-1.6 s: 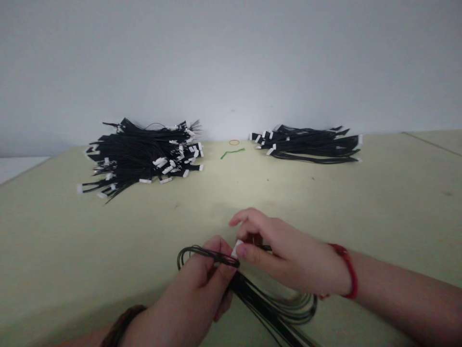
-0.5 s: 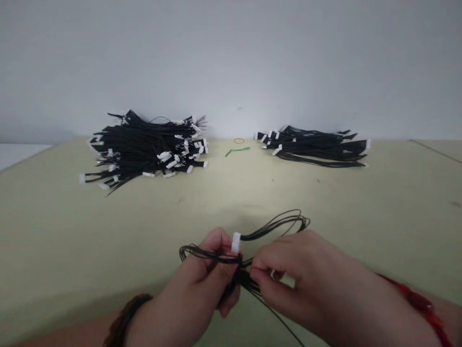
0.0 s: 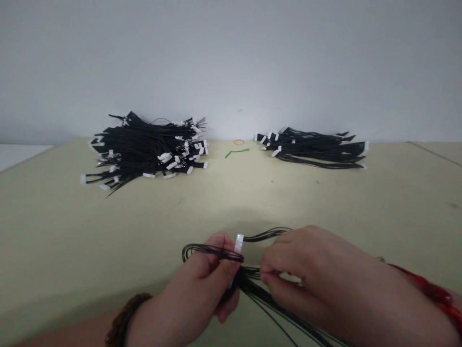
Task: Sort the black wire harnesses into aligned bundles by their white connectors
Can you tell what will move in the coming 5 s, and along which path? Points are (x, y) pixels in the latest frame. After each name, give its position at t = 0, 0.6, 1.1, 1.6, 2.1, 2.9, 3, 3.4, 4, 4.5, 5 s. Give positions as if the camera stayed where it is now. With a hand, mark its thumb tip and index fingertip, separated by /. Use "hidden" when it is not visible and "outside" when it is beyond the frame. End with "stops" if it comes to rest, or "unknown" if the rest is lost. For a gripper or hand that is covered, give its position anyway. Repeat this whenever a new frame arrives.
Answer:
black wire harness with white connectors: (244, 278) (246, 278) (245, 281) (246, 283) (245, 291) (242, 270) (243, 273) (245, 279) (248, 283) stops
left hand: (243, 250)/(243, 269) (246, 252)/(237, 267) (247, 255)/(242, 266) (246, 259)/(241, 269) (253, 256)/(248, 272) (241, 245)/(236, 260) (240, 247)/(236, 266) (248, 253)/(246, 269) stops
right hand: (268, 278)/(288, 293) (375, 170)/(374, 195) (277, 248)/(280, 259) (280, 258)/(287, 272) (288, 266)/(268, 281) unknown

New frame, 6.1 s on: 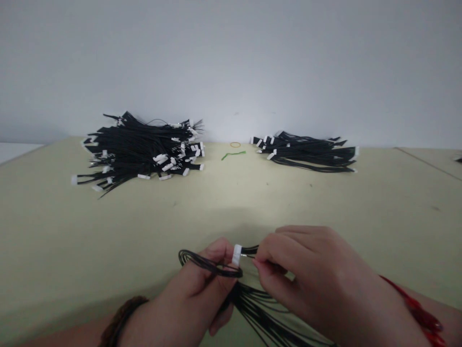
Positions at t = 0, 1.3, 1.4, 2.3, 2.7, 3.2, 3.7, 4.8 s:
black wire harness with white connectors: (241, 293) (231, 265) (232, 263) (235, 275) (236, 277) (242, 295) (240, 303) (234, 272)
left hand: (243, 261)/(245, 278) (231, 241)/(226, 253) (230, 241)/(226, 256) (234, 248)/(232, 263) (233, 249)/(233, 264) (243, 266)/(241, 280) (246, 269)/(240, 281) (233, 245)/(230, 264)
right hand: (267, 256)/(273, 274) (306, 270)/(311, 283) (316, 290)/(312, 312) (312, 227)/(313, 258) (303, 213)/(302, 230) (266, 264)/(286, 289) (265, 276)/(253, 284) (307, 232)/(311, 250)

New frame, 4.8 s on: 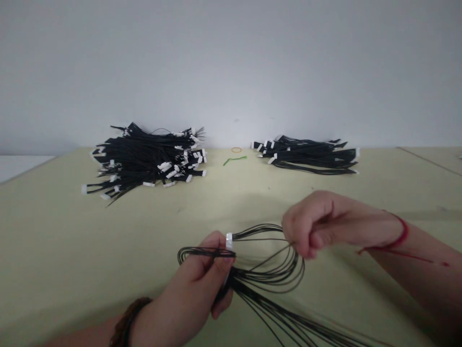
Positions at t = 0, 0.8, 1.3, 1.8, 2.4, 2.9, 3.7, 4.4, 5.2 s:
black wire harness with white connectors: (238, 277) (237, 287) (240, 292) (237, 276) (236, 278) (236, 279) (236, 295) (243, 314) (244, 312)
left hand: (237, 250)/(234, 268) (237, 254)/(234, 274) (238, 266)/(235, 285) (236, 250)/(233, 266) (234, 252)/(230, 272) (236, 253)/(231, 271) (236, 260)/(232, 278) (240, 282)/(240, 298) (245, 287)/(240, 308)
right hand: (306, 236)/(311, 253) (279, 261)/(282, 274) (271, 265)/(276, 280) (287, 263)/(292, 278) (256, 285)/(265, 311) (271, 282)/(267, 297) (273, 277)/(290, 291) (263, 300)/(272, 313) (270, 290)/(267, 311)

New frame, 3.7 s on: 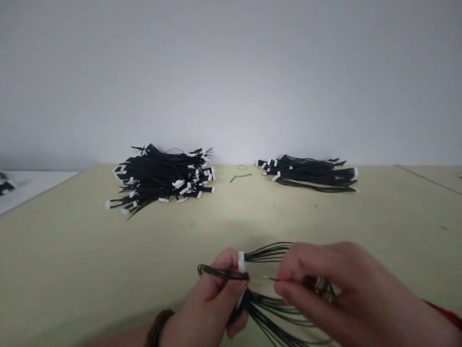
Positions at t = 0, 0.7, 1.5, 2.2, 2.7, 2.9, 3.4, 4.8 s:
black wire harness with white connectors: (250, 300) (257, 316) (257, 317) (246, 287) (251, 295) (249, 288) (253, 300) (247, 285)
left hand: (249, 270)/(245, 287) (253, 289)/(253, 305) (257, 295)/(253, 315) (246, 261)/(241, 274) (252, 267)/(245, 281) (248, 262)/(242, 277) (254, 269)/(249, 288) (246, 259)/(241, 268)
right hand: (280, 283)/(296, 299) (273, 303)/(281, 318) (279, 299)/(277, 317) (286, 313)/(286, 323) (288, 296)/(280, 312) (335, 267)/(341, 292) (281, 269)/(290, 284) (319, 306)/(327, 329)

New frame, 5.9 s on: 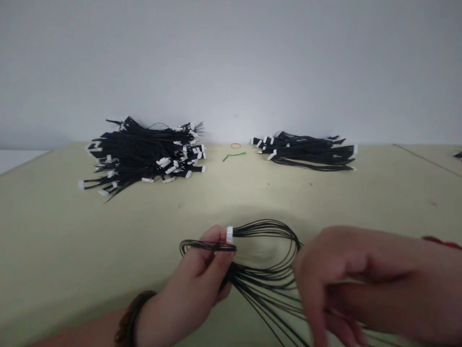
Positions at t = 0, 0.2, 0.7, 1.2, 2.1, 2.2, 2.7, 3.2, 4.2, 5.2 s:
black wire harness with white connectors: (238, 273) (238, 272) (243, 295) (245, 297) (246, 288) (240, 279) (239, 273) (239, 275) (243, 291) (234, 266)
left hand: (240, 243)/(233, 256) (239, 244)/(232, 256) (244, 259)/(243, 276) (248, 264)/(243, 284) (248, 256)/(241, 275) (243, 248)/(236, 263) (242, 246)/(235, 261) (242, 245)/(234, 259) (245, 258)/(240, 279) (233, 238)/(230, 247)
right hand: (313, 297)/(308, 344) (384, 186)/(383, 211) (274, 266)/(277, 286) (268, 273)/(271, 291) (274, 268)/(266, 280) (294, 271)/(292, 285) (262, 291)/(258, 303) (340, 238)/(347, 262) (267, 260)/(274, 276) (300, 286)/(307, 309)

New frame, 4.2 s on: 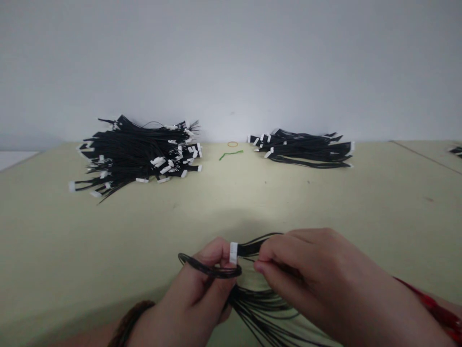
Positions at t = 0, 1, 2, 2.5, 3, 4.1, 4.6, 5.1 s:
black wire harness with white connectors: (238, 296) (230, 269) (232, 272) (239, 297) (238, 299) (241, 304) (226, 263) (230, 267)
left hand: (240, 261)/(236, 283) (229, 240)/(225, 249) (232, 242)/(226, 252) (240, 256)/(239, 274) (240, 262)/(233, 280) (245, 270)/(242, 290) (224, 234)/(219, 242) (231, 241)/(222, 253)
right hand: (264, 262)/(271, 279) (298, 287)/(305, 312) (396, 183)/(383, 229) (267, 266)/(276, 281) (269, 263)/(279, 281) (260, 277)/(268, 294) (288, 287)/(296, 313) (260, 287)/(263, 302)

